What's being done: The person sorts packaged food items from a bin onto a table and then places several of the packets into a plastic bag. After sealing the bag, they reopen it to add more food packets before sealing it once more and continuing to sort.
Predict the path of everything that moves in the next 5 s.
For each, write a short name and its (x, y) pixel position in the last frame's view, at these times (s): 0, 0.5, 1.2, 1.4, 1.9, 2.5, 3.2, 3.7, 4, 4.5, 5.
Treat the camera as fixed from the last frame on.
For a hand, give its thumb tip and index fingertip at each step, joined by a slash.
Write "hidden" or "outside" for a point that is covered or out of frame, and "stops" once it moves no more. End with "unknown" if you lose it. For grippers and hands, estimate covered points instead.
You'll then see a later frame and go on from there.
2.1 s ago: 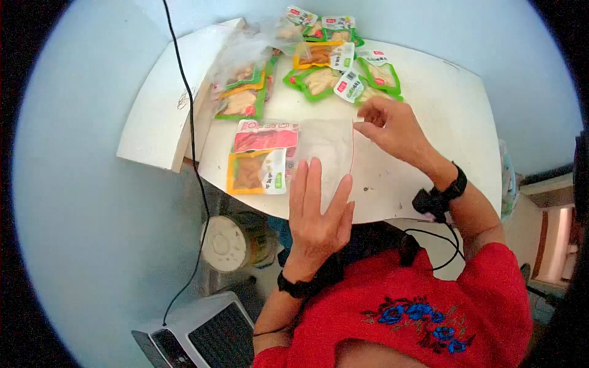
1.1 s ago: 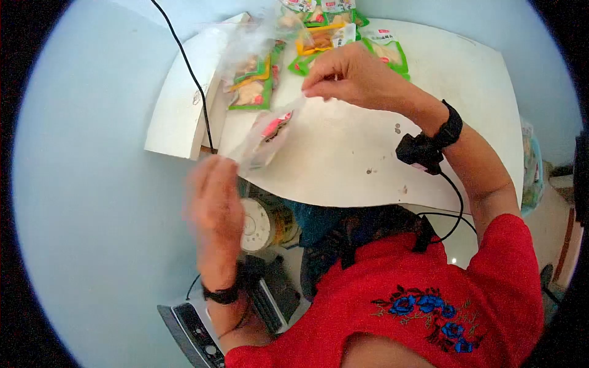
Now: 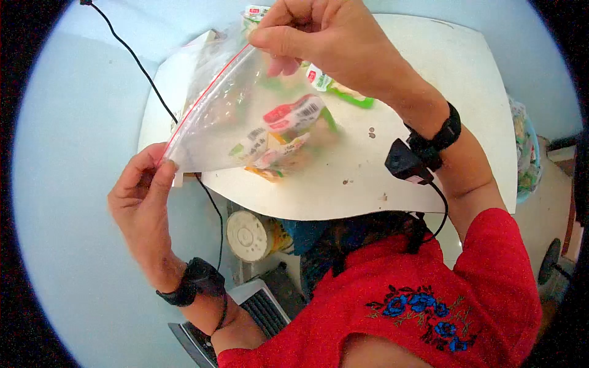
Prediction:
clear zip bag with red and yellow packets: (258, 124) (250, 128) (247, 134) (249, 127) (253, 142) (253, 151) (244, 177) (258, 182) (263, 186) (282, 223) (311, 225)
left hand: (169, 164)/(162, 148) (162, 163)/(159, 157) (200, 148)/(180, 118) (201, 124)/(192, 123) (209, 140)/(200, 140) (182, 174)/(174, 176) (184, 198)/(170, 200) (226, 184)/(206, 174) (225, 189)/(216, 190) (272, 257)/(261, 255) (320, 282)/(312, 278)
right hand: (255, 36)/(265, 49) (255, 43)/(263, 51) (257, 62)/(262, 61) (257, 56)/(261, 55) (263, 94)/(269, 83) (266, 93)/(274, 90) (269, 119)/(265, 111) (267, 127)/(265, 120) (275, 126)/(271, 113) (351, 221)/(343, 205) (389, 265)/(377, 243)

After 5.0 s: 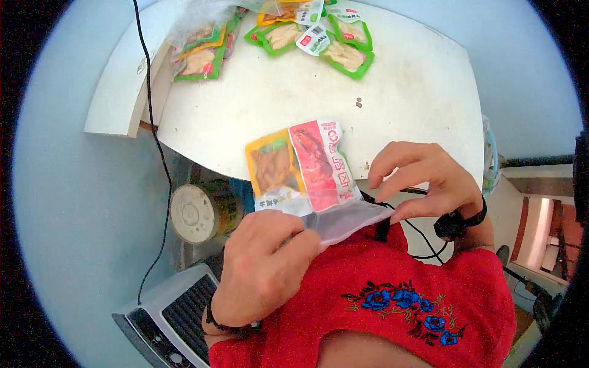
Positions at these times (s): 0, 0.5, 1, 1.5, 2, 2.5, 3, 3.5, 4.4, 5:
clear zip bag with red and yellow packets: (308, 179) (306, 168) (311, 170) (280, 153) (327, 140) (459, 149) (473, 143) (481, 141) (491, 141) (491, 141)
clear zip bag: outside outside outside outside outside outside outside outside outside (265, 70)
left hand: (316, 251)/(310, 245) (301, 215)/(294, 206) (293, 150)/(294, 143) (259, 144)/(261, 120) (294, 132)/(292, 124) (439, 149)/(427, 137) (343, 120)/(344, 122) (241, 75)/(247, 76) (209, 11)/(220, 10) (202, 120)/(219, 100)
right hand: (396, 226)/(384, 201) (357, 205)/(335, 181) (357, 200)/(343, 155) (323, 162)/(319, 146) (395, 147)/(387, 109) (489, 167)/(482, 147) (462, 168)/(469, 162) (468, 159)/(460, 157) (511, 102)/(501, 100) (317, 40)/(300, 43)

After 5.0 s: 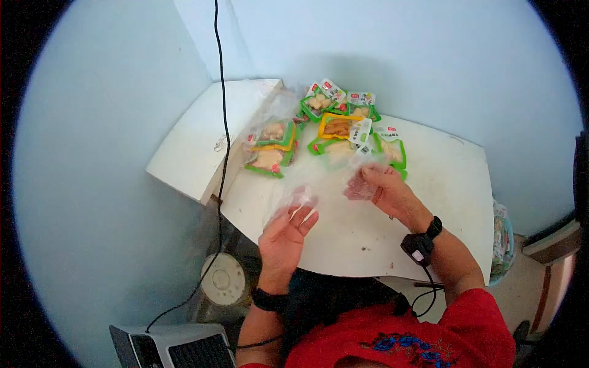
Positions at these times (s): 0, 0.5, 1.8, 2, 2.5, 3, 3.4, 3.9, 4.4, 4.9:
clear zip bag: (324, 182) (337, 228) (305, 209) (302, 209) (304, 203) (305, 202) (305, 202) (300, 203) (296, 202) (296, 198)
left hand: (278, 216)/(294, 204) (270, 214)/(303, 219) (266, 225)/(259, 216) (257, 221)/(250, 212) (356, 217)/(348, 215) (317, 200)/(313, 199) (328, 208)/(322, 199) (346, 221)/(347, 205) (332, 227)/(338, 206) (322, 225)/(321, 194)
right hand: (366, 169)/(354, 169) (373, 176)/(357, 167) (356, 184)/(360, 194) (355, 184)/(357, 194) (352, 192)/(353, 200) (352, 201)/(349, 193) (351, 211)/(348, 197) (349, 215)/(334, 194) (350, 212)/(337, 188) (354, 203)/(349, 193)

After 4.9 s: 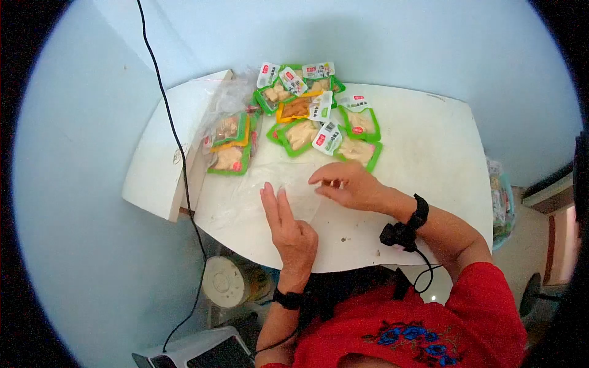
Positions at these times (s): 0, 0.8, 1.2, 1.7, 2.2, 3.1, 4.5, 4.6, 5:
clear zip bag: (262, 195) (250, 196) (250, 194) (245, 196) (248, 198) (247, 207) (247, 202) stops
yellow-edged snack packet: (304, 109) (314, 112) (356, 120) (356, 120) (356, 120) (356, 120) (356, 120) (356, 120) (372, 118)
dark green-edged snack packet: (319, 80) (319, 80) (319, 80) (321, 93) (345, 116) (233, 213) (216, 226) stops
right hand: (322, 192)/(313, 182) (343, 109)/(342, 94) (369, 92)/(370, 76) (325, 90)/(328, 73) (367, 116)/(360, 105) (278, 191)/(266, 194) (327, 172)/(324, 169) (358, 130)/(360, 120) (385, 127)/(392, 102)

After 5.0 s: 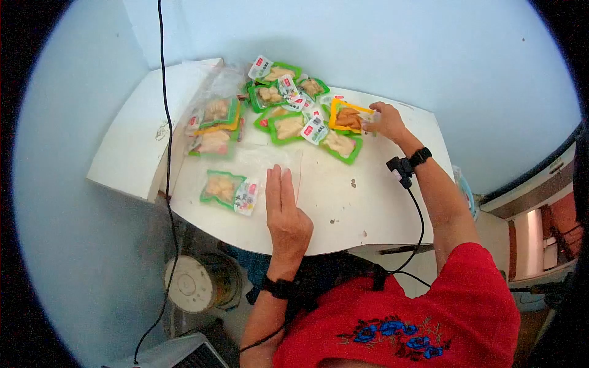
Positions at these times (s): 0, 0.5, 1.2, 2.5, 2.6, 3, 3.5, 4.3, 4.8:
clear zip bag: (248, 178) (249, 178) (246, 190) (256, 186) (256, 185) (263, 183) (265, 186) (264, 186) (257, 187)
yellow-edged snack packet: (352, 119) (367, 146) (295, 185) (252, 167) (251, 165) (259, 163) (252, 171) stops
light green-edged snack packet: (333, 141) (333, 141) (333, 141) (333, 141) (333, 141) (333, 141) (333, 141) (343, 141) (366, 157)
left hand: (287, 209)/(285, 169) (288, 209)/(290, 168) (292, 200)/(294, 172) (301, 207)/(303, 186) (302, 205)/(304, 188) (304, 201)/(304, 187) (303, 199)/(302, 187) (300, 198)/(299, 189) (298, 197)/(297, 188)
right hand: (363, 127)/(371, 107) (387, 136)/(382, 134) (322, 181)/(307, 172) (286, 172)/(282, 174) (284, 173)/(280, 173) (289, 182)/(283, 175) (330, 143)/(309, 125) (333, 140)/(326, 124) (385, 142)/(382, 146)

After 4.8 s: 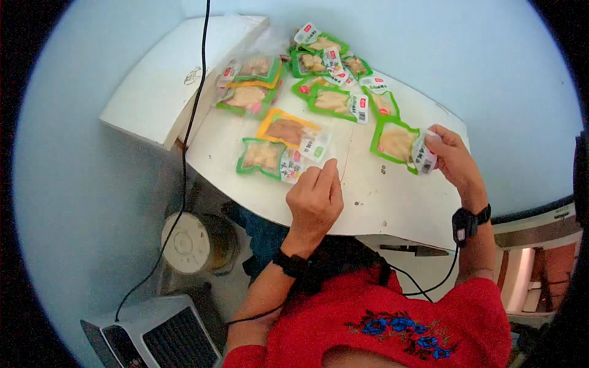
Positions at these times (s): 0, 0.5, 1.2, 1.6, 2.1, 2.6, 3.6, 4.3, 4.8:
clear zip bag: (291, 152) (291, 152) (300, 147) (305, 147) stops
light green-edged snack packet: (405, 146) (365, 175) (307, 134) (303, 134) stops
light green-edged snack packet: (338, 102) (338, 102) (338, 102) (338, 102) (338, 102) (338, 102) (350, 109) (385, 124) (385, 124)
dark green-edged snack packet: (316, 63) (316, 63) (316, 63) (316, 63) (316, 63) (316, 63) (319, 65) (367, 105) (367, 105)
light green-edged snack packet: (320, 41) (320, 41) (320, 41) (320, 41) (320, 41) (320, 41) (320, 41) (342, 61) (357, 83)
packet with dark meat snack: hidden hidden hidden hidden hidden hidden hidden (317, 47) (336, 56)
right hand: (427, 136)/(422, 140) (392, 163)/(379, 158) (325, 149)/(312, 139) (324, 142)/(314, 141) (328, 154)/(319, 153) (344, 112)/(342, 91) (315, 80)/(317, 56) (329, 63)/(334, 52) (350, 80)/(354, 72)

